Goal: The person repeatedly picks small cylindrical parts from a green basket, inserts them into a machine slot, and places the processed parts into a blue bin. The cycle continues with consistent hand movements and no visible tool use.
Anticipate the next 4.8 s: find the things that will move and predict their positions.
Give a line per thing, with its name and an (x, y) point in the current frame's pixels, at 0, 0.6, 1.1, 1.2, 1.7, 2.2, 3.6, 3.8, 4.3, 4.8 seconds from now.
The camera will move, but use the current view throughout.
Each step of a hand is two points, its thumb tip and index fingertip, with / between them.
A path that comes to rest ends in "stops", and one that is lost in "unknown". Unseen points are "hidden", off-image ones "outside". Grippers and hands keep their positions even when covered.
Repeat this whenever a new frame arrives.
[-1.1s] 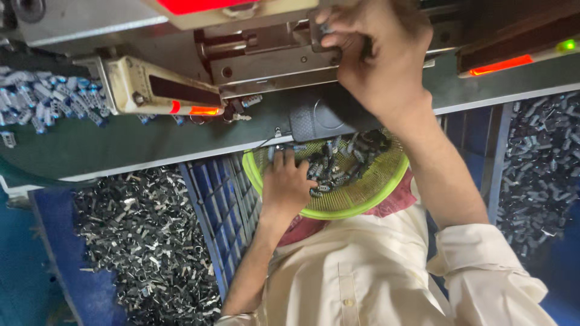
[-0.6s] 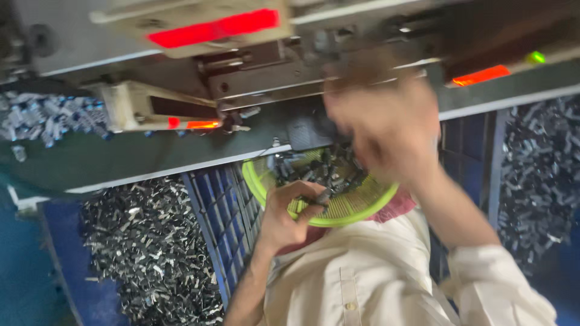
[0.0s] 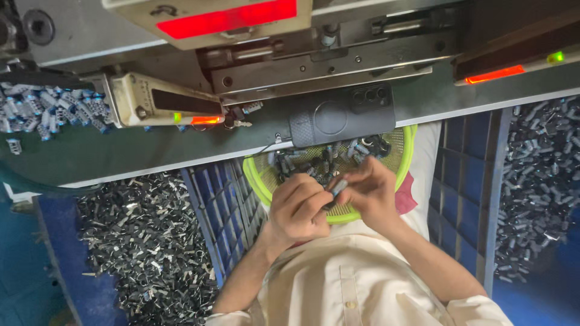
small grey-blue cylindrical part: (338, 188) (336, 115) (335, 32) (327, 33) (327, 38) (327, 43) hidden hidden hidden hidden
small grey-blue cylindrical part: hidden hidden hidden hidden (308, 182) (330, 174) (320, 44) (320, 44) hidden hidden
small grey-blue cylindrical part: hidden hidden hidden hidden hidden hidden (327, 182) (328, 178) (351, 169) hidden
left hand: (320, 201)/(327, 194) (289, 206)/(306, 201) (299, 193)/(305, 195) (299, 192)/(307, 195) (299, 195)/(287, 181) (309, 209)/(313, 206) (312, 184)/(309, 178) (331, 188)/(322, 172) (324, 197)/(319, 187) (313, 194)/(316, 185)
right hand: (341, 190)/(351, 177) (359, 33)/(350, 22) (358, 42)/(340, 31) (351, 49)/(333, 32) (322, 179)/(320, 176) (327, 177)/(344, 165) (328, 184)/(327, 170) (348, 184)/(334, 166) (352, 169)/(361, 160) (345, 33)/(346, 27)

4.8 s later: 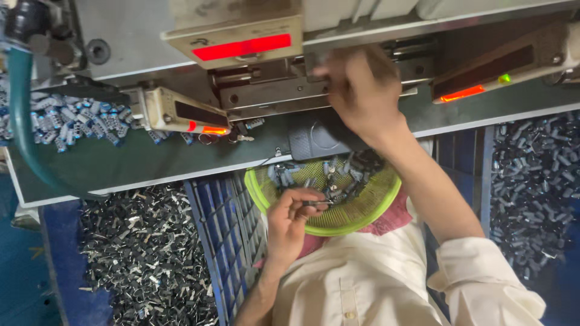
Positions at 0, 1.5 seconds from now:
right hand: (338, 61)/(338, 56) (334, 201)/(346, 190)

